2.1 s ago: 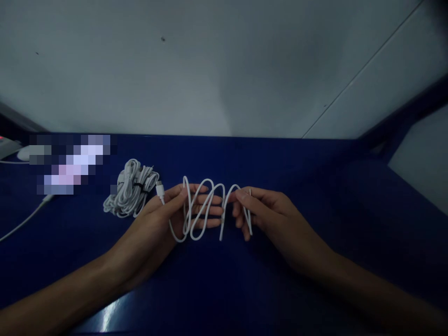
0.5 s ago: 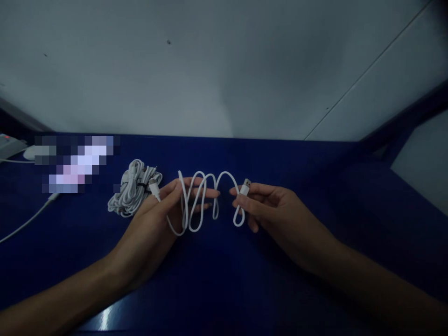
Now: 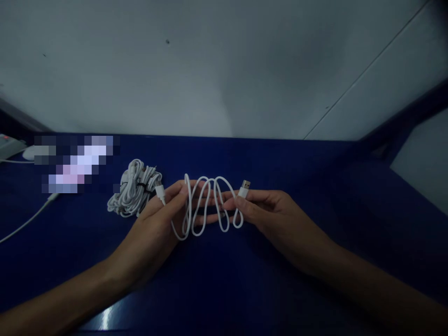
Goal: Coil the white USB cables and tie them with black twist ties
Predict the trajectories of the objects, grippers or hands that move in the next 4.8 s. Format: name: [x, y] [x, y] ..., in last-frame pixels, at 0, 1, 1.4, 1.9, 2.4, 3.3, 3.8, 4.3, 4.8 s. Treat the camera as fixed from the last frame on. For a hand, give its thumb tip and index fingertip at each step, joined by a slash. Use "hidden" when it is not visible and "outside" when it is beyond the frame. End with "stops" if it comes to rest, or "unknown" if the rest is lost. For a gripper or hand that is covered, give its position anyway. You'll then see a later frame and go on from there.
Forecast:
white USB cable: [206, 204] [213, 209] [215, 210] [212, 203] [209, 200] [204, 199] [203, 201] [202, 202] [209, 200]
left hand: [196, 186]/[213, 188] [215, 200]/[221, 190] [215, 200]/[228, 192] [200, 187]/[211, 172] [195, 180]/[209, 169] [191, 182]/[205, 170] [192, 182]/[205, 170] [191, 182]/[204, 170] [195, 183]/[210, 175]
right hand: [231, 196]/[219, 204] [235, 195]/[224, 193] [234, 194]/[223, 194] [239, 187]/[231, 191] [241, 180]/[230, 185] [234, 200]/[232, 180] [231, 199]/[231, 197] [228, 205]/[236, 216] [238, 190]/[240, 200]

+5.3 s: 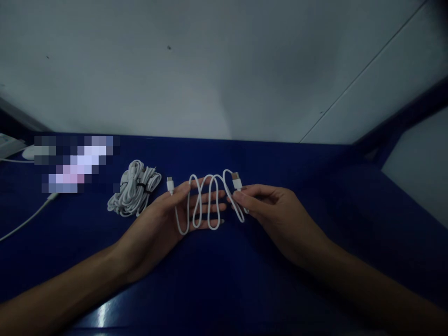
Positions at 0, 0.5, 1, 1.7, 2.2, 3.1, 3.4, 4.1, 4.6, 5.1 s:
white USB cable: [208, 200] [210, 200] [211, 199] [210, 201] [211, 201] [207, 197] [210, 197] [212, 200] [211, 201] [207, 211]
left hand: [193, 182]/[214, 179] [194, 182]/[214, 178] [194, 179]/[213, 174] [213, 200]/[217, 192] [212, 199]/[220, 190] [175, 169]/[206, 175] [165, 164]/[203, 174] [216, 207]/[216, 187] [211, 199]/[217, 187] [212, 195]/[224, 193]
right hand: [234, 194]/[235, 200] [235, 191]/[239, 199] [234, 190]/[243, 199] [234, 192]/[236, 200] [236, 191]/[239, 198] [240, 185]/[234, 193] [241, 183]/[234, 192] [241, 183]/[235, 192] [239, 186]/[232, 195] [228, 199]/[225, 209]

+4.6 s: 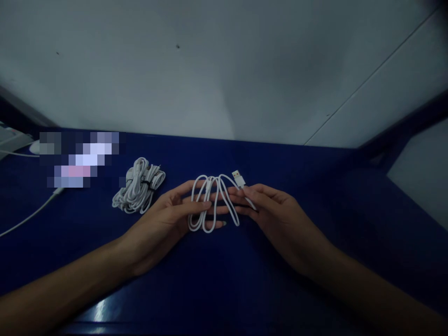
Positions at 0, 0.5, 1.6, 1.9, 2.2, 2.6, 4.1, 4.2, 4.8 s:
white USB cable: [216, 201] [211, 210] [219, 198] [219, 194] stops
left hand: [215, 199]/[221, 187] [217, 194]/[229, 193] [191, 179]/[214, 180] [188, 179]/[207, 182] [184, 175]/[200, 178] [186, 176]/[202, 174] [181, 172]/[202, 176] stops
right hand: [244, 186]/[237, 195] [233, 199]/[229, 209] [255, 178]/[251, 190] [257, 178]/[259, 188] [262, 175]/[259, 186] [266, 175]/[262, 185] stops

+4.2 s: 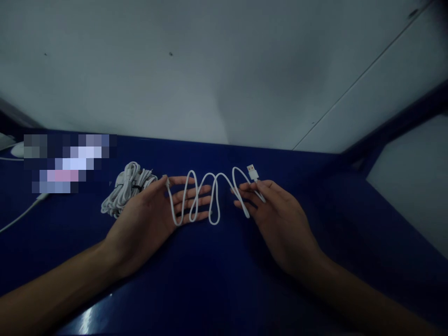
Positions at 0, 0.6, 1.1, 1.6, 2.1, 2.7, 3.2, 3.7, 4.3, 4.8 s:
white USB cable: [212, 195] [212, 195] [212, 194] [207, 198] [205, 211] [204, 219] [196, 219] [197, 218] [200, 235] [199, 240]
left hand: [174, 177]/[195, 181] [176, 178]/[196, 178] [175, 179]/[194, 176] [178, 179]/[196, 177] [190, 185]/[215, 183] [191, 185]/[216, 180] [189, 186]/[214, 178] [220, 229]/[213, 235] [217, 248]/[225, 212] [193, 247]/[207, 187]
right hand: [256, 179]/[254, 190] [257, 179]/[255, 189] [257, 179]/[256, 189] [249, 183]/[243, 189] [226, 207]/[224, 205] [207, 218]/[210, 226] [194, 217]/[201, 228] [207, 200]/[201, 198] [196, 241]/[191, 226] [186, 246]/[202, 241]

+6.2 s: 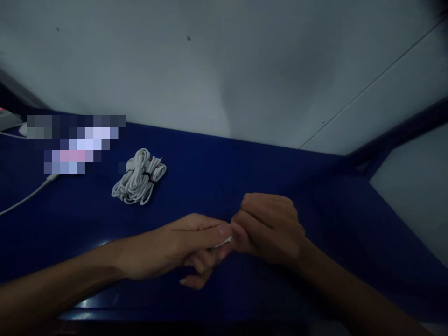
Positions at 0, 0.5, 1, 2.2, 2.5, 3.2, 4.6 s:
white USB cable: [225, 241] [223, 232] [225, 220] [200, 176] [201, 173] [203, 176] [228, 202]
black twist tie: hidden hidden hidden hidden hidden [202, 182] [216, 200]
left hand: [237, 228]/[221, 261] [235, 217]/[230, 254] [228, 209]/[214, 245] [205, 178]/[196, 204] [205, 175]/[194, 202] [209, 181]/[197, 207] [218, 204]/[202, 237]
right hand: [225, 218]/[238, 235] [228, 208]/[236, 228] [222, 197]/[237, 223] [230, 197]/[232, 199] [231, 192]/[233, 202] [224, 194]/[220, 199] [215, 211]/[220, 179]

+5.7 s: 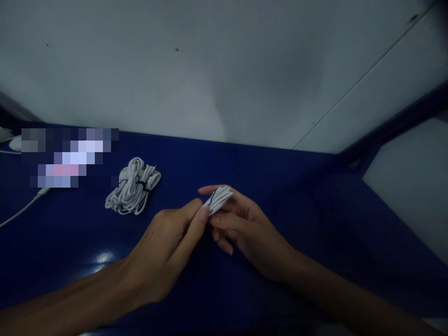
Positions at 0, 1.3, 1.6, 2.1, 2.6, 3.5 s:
white USB cable: [216, 203] [209, 213] [208, 211] [205, 204] [210, 209] [213, 208]
black twist tie: [211, 201] [193, 222] [193, 221] [197, 216] [195, 221] [199, 220]
left hand: [214, 208]/[221, 238] [198, 200]/[176, 238] [201, 197]/[178, 235] [199, 189]/[177, 234] [199, 203]/[181, 242] [206, 197]/[202, 244]
right hand: [207, 217]/[200, 193] [199, 226]/[206, 223] [200, 222]/[206, 229] [207, 220]/[200, 232] [200, 226]/[201, 240] [204, 220]/[202, 242]

